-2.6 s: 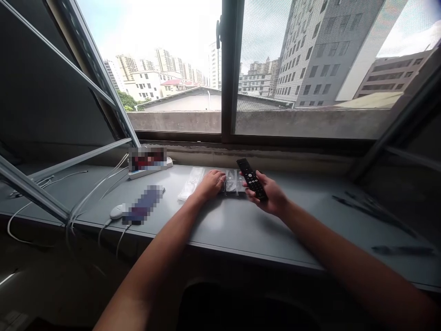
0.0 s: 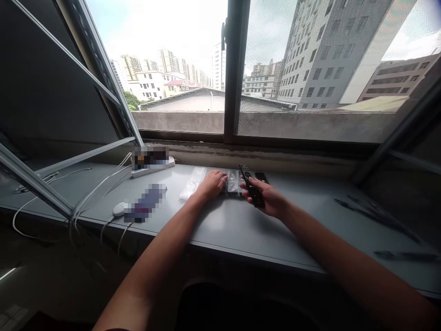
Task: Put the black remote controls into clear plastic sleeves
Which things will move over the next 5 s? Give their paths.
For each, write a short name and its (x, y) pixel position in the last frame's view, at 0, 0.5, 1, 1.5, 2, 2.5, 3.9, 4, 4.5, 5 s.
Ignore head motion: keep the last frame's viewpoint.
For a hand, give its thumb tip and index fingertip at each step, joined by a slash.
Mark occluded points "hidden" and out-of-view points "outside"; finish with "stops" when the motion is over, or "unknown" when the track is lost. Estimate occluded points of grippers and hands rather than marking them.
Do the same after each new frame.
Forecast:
black remote control: (252, 187) (251, 183) (251, 180) (252, 179) (248, 176) (255, 183) (254, 170) (255, 171) (255, 180) (255, 183)
right hand: (249, 180)/(245, 178) (253, 174)/(243, 178) (250, 180)/(248, 177) (254, 176)/(245, 177) (250, 181)/(249, 177) (249, 183)/(252, 179) (252, 176)/(253, 172) (253, 175)/(254, 171) (249, 181)/(250, 174) (250, 187)/(249, 181)

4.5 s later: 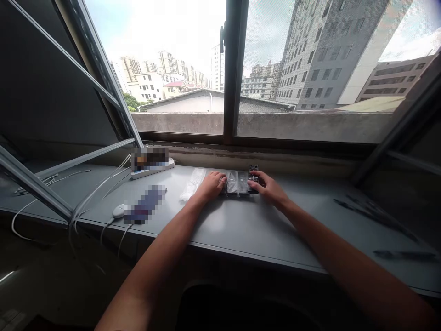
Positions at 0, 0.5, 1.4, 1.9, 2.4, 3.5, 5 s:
right hand: (248, 182)/(249, 174) (249, 188)/(249, 182) (251, 189)/(249, 184) (251, 188)/(250, 184) (245, 199)/(248, 181) stops

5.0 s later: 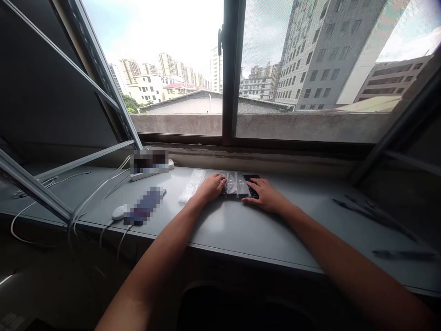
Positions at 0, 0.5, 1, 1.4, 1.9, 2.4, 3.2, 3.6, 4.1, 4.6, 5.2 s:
left hand: (225, 180)/(227, 182) (225, 180)/(227, 182) (225, 180)/(227, 181) (223, 178)/(225, 177) (220, 179)/(221, 179) (225, 181)/(225, 180) (223, 179)/(224, 180) (215, 176)/(214, 178) (215, 178)/(213, 179) (226, 182)/(226, 180) (228, 181)/(229, 180)
right hand: (243, 200)/(245, 182) (243, 200)/(245, 183) (243, 200)/(245, 182) (243, 200)/(245, 182) (242, 199)/(245, 182) (243, 199)/(245, 182) (243, 198)/(243, 182) (243, 199)/(243, 182) (243, 197)/(245, 180) (244, 198)/(240, 188) (245, 195)/(245, 197)

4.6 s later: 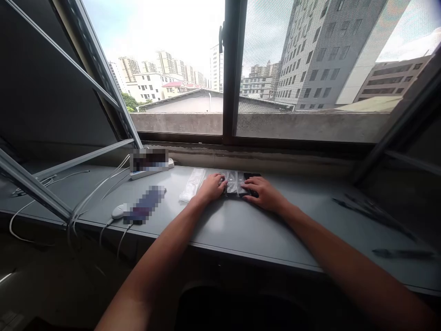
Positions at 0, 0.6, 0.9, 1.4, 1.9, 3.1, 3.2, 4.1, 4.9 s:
black remote control: (241, 184) (241, 184) (241, 183) (242, 184) (229, 180) (235, 187) (235, 187) (236, 190) (239, 190)
clear plastic sleeve: (241, 183) (241, 183) (241, 182) (243, 186) (229, 179) (235, 187) (235, 187) (232, 184) (232, 178)
left hand: (226, 181)/(227, 179) (228, 181)/(229, 179) (231, 178)/(234, 178) (231, 176)/(236, 179) (229, 169)/(228, 171) (222, 164)/(223, 173) (221, 163)/(222, 171) (226, 166)/(227, 176) (231, 171)/(232, 181)
right hand: (244, 197)/(240, 187) (246, 194)/(245, 196) (245, 189)/(247, 191) (250, 178)/(253, 180) (239, 194)/(240, 195) (235, 198)/(238, 201) (235, 197)/(237, 199) stops

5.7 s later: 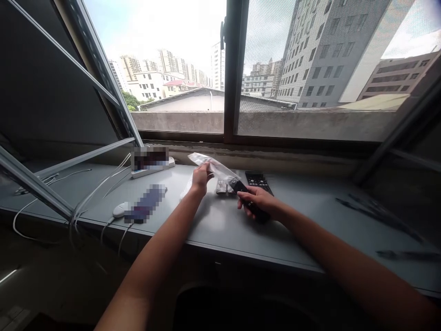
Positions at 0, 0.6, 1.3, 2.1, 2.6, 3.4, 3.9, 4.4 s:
black remote control: (249, 200) (255, 193) (251, 204) (249, 216) (249, 217) (250, 219) (250, 202) (248, 205)
clear plastic sleeve: (214, 167) (220, 172) (227, 177) (221, 191) (222, 192) (219, 189) (227, 174) (197, 182)
left hand: (211, 160)/(211, 164) (219, 164)/(220, 168) (227, 165)/(233, 169) (214, 162)/(224, 164) (218, 163)/(222, 165) (206, 158)/(219, 162) (225, 171)/(225, 169) (198, 173)/(194, 172)
right hand: (237, 193)/(238, 195) (242, 185)/(238, 174) (239, 203)/(228, 193) (239, 223)/(224, 215) (239, 223)/(224, 218) (242, 224)/(229, 228) (238, 198)/(230, 199) (236, 202)/(230, 204)

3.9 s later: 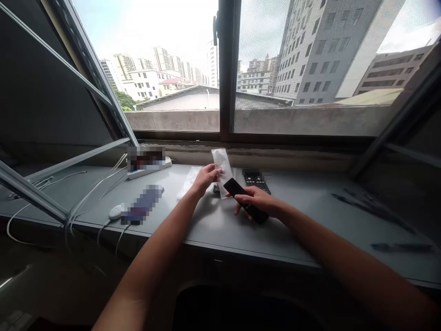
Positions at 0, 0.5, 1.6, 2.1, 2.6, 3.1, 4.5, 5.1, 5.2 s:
black remote control: (246, 200) (245, 203) (248, 192) (245, 185) (247, 179) (248, 180) (244, 191) (250, 175) (249, 175)
clear plastic sleeve: (223, 173) (194, 181) (190, 183) stops
left hand: (222, 169)/(221, 167) (194, 173)/(191, 171) (236, 174)/(238, 181) (226, 165)/(230, 171) (224, 166)/(229, 172) (224, 165)/(228, 172) stops
right hand: (234, 197)/(226, 198) (233, 200)/(226, 203) (245, 179)/(232, 183) (246, 176)/(235, 182) (249, 175)/(239, 177) (250, 175)/(240, 176) (236, 192)/(237, 186) (247, 176)/(246, 164) (246, 179)/(244, 168)

